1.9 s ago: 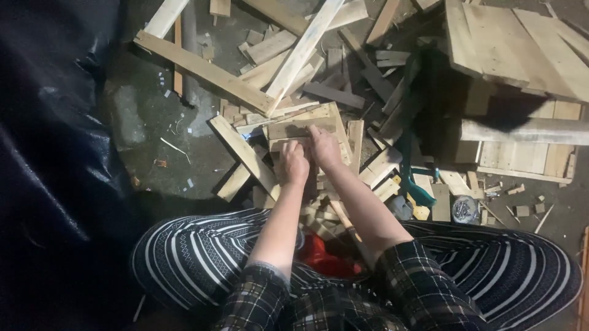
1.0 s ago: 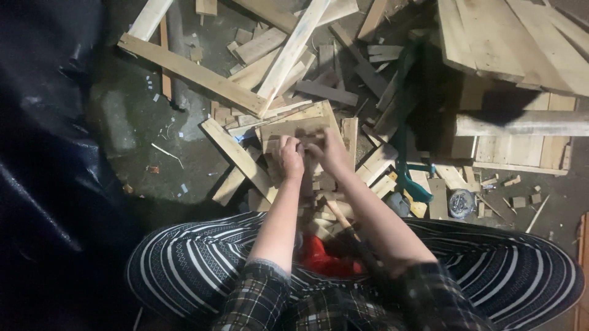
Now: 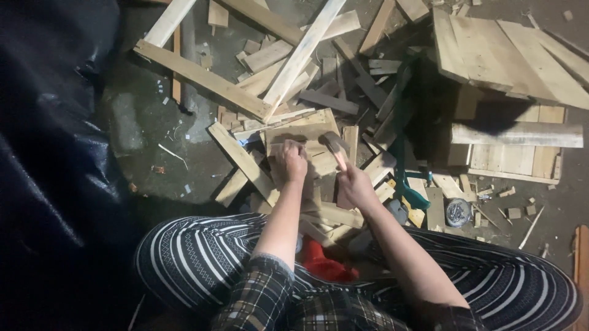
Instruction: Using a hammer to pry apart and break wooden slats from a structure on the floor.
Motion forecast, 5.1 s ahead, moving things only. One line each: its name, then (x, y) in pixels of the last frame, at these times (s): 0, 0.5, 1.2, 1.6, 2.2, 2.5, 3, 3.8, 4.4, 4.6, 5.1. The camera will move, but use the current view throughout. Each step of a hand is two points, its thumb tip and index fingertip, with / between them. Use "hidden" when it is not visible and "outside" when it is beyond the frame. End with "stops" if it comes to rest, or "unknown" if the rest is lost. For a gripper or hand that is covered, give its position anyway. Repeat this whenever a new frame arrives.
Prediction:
claw hammer: (342, 164) (326, 157) (342, 155) (335, 162) (342, 159) (342, 159) (341, 160) (331, 161) (325, 160) (328, 158) (332, 159)
left hand: (304, 148)/(302, 147) (302, 150)/(299, 146) (306, 146)/(304, 145) (305, 147)/(302, 145) (303, 126)/(301, 122) (306, 125)/(309, 115) (308, 139)/(305, 137) (305, 143)/(305, 144) stops
right hand: (341, 178)/(338, 171) (324, 167)/(329, 167) (346, 157)/(341, 162) (329, 172)/(332, 172) (336, 167)/(337, 170) (335, 169)/(336, 170) (334, 170)/(337, 172) (329, 171)/(328, 168) (323, 171)/(325, 171) (324, 167)/(328, 165) (333, 158)/(332, 165)

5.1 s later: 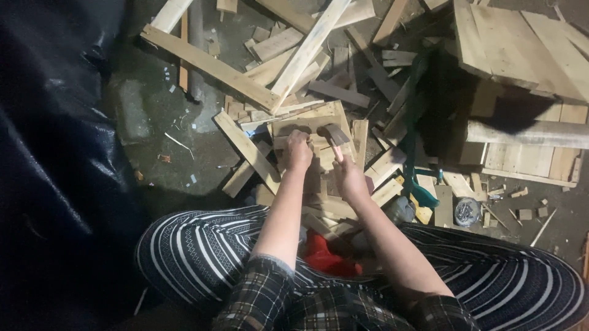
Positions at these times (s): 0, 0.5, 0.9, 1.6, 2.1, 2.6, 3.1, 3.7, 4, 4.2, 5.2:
claw hammer: (339, 155) (339, 150) (334, 155) (343, 142) (330, 150) (352, 150) (354, 153) (352, 152) stops
left hand: (311, 142)/(309, 140) (279, 140)/(271, 145) (285, 141)/(277, 146) (282, 143)/(278, 148) (281, 144)/(278, 150) (298, 135)/(295, 130) (311, 134)/(308, 133) (308, 137)/(309, 134) (311, 138)/(310, 136) (311, 138)/(311, 137) (313, 142)/(311, 141)
right hand: (340, 154)/(338, 161) (335, 159)/(336, 157) (333, 163)/(337, 165) (339, 150)/(339, 151) (329, 162)/(333, 165) (346, 159)/(347, 162) (346, 163)/(351, 172) (347, 160)/(352, 170) (342, 163)/(347, 168) stops

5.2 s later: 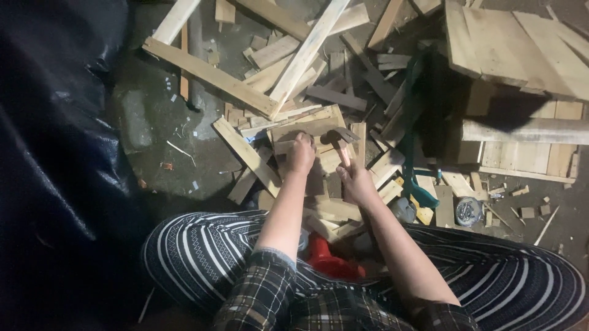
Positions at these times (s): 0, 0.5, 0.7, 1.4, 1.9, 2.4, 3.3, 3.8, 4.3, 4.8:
claw hammer: (346, 158) (345, 158) (344, 157) (331, 155) (334, 151) (336, 150) (331, 148) (332, 152) (334, 157) (352, 152)
left hand: (310, 146)/(309, 146) (307, 147)/(305, 142) (287, 145)/(281, 138) (280, 147)/(277, 151) (283, 151)/(278, 153) (284, 150)/(276, 151) (280, 150)/(275, 152) (276, 149)/(274, 153) (278, 151)/(274, 154) (283, 152)/(273, 152)
right hand: (338, 170)/(341, 169) (336, 169)/(341, 168) (337, 169)/(341, 168) (331, 164)/(334, 151) (333, 161)/(333, 153) (334, 160)/(337, 139) (324, 158)/(330, 141) (329, 163)/(333, 151) (331, 162)/(334, 147) (348, 160)/(352, 155)

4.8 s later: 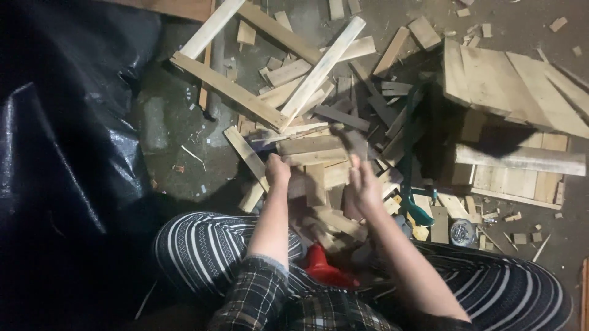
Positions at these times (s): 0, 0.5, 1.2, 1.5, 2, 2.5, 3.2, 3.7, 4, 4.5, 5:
claw hammer: (355, 161) (526, 195) (442, 164) (465, 161) (456, 193) (443, 156) (450, 143) (462, 136) (454, 132) (458, 137) (485, 141)
T-shaped wooden slat assembly: (313, 160) (314, 158) (313, 146) (360, 128) (352, 154) (378, 135) (378, 130) (379, 129) (375, 125) (381, 124) (314, 138)
left hand: (289, 160)/(280, 160) (319, 194)/(307, 176) (323, 191)/(319, 179) (336, 229)/(367, 187) (330, 242)/(360, 203) (375, 215)/(388, 193) (378, 195)/(389, 179) (368, 195)/(379, 179) (371, 194)/(385, 178) (373, 193)/(386, 177) (312, 169)/(294, 152)
right hand: (350, 168)/(355, 164) (508, 189)/(484, 177) (424, 162)/(422, 161) (468, 159)/(456, 162) (466, 187)/(454, 193) (437, 152)/(436, 162) (442, 136)/(439, 147) (455, 131)/(454, 137) (447, 130)/(444, 140) (452, 130)/(446, 146) (474, 134)/(476, 136)

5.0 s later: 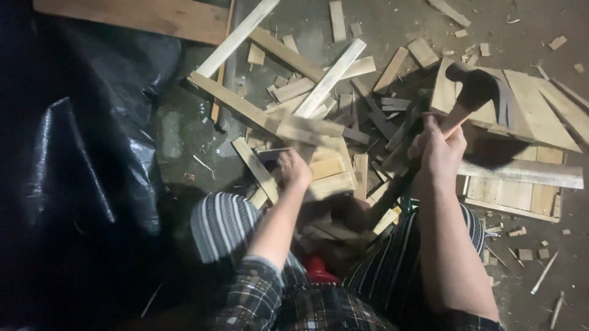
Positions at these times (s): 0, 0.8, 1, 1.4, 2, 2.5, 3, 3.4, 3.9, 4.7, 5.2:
claw hammer: (448, 126) (389, 163) (365, 187) (352, 212) (335, 186) stops
short wooden slat: (348, 134) (348, 134) (348, 134) (348, 134) (348, 134) (348, 134) (335, 122) (341, 106) (309, 156) stops
left hand: (305, 165)/(289, 149) (323, 121)/(302, 108) (269, 103)/(248, 88) (233, 105)/(224, 98) (232, 97)/(227, 89) (234, 117)/(232, 107) (233, 123)/(234, 112) (233, 114)/(233, 109) (230, 115)/(229, 111) (234, 116)/(234, 111) (238, 117)/(237, 112)
right hand: (433, 117)/(435, 119) (378, 154)/(379, 151) (363, 165)/(368, 168) (357, 197)/(377, 184) (395, 172)/(384, 146) (384, 160)/(390, 165) (359, 132)/(359, 131) (365, 121)/(363, 120) (334, 158)/(335, 163) (340, 157)/(344, 153) (339, 158)/(340, 151)

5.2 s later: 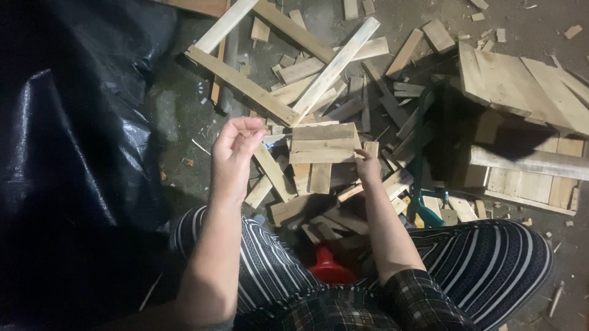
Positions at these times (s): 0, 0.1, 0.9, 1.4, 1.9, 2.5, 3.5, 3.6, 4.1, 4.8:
left hand: (262, 131)/(260, 123) (262, 131)/(261, 124) (268, 130)/(267, 124) (264, 129)/(265, 123) (277, 125)/(276, 119) (304, 124)/(303, 111) (282, 139)/(281, 125) (288, 139)/(283, 129) (293, 155)/(290, 140) (292, 161)/(287, 144)
right hand: (354, 161)/(354, 153) (355, 161)/(355, 153) (350, 159)/(355, 154) (355, 160)/(361, 151) (363, 158)/(368, 145) outside (462, 223)/(458, 228) (446, 228)/(448, 230) (457, 226)/(457, 232) (457, 224)/(455, 228)

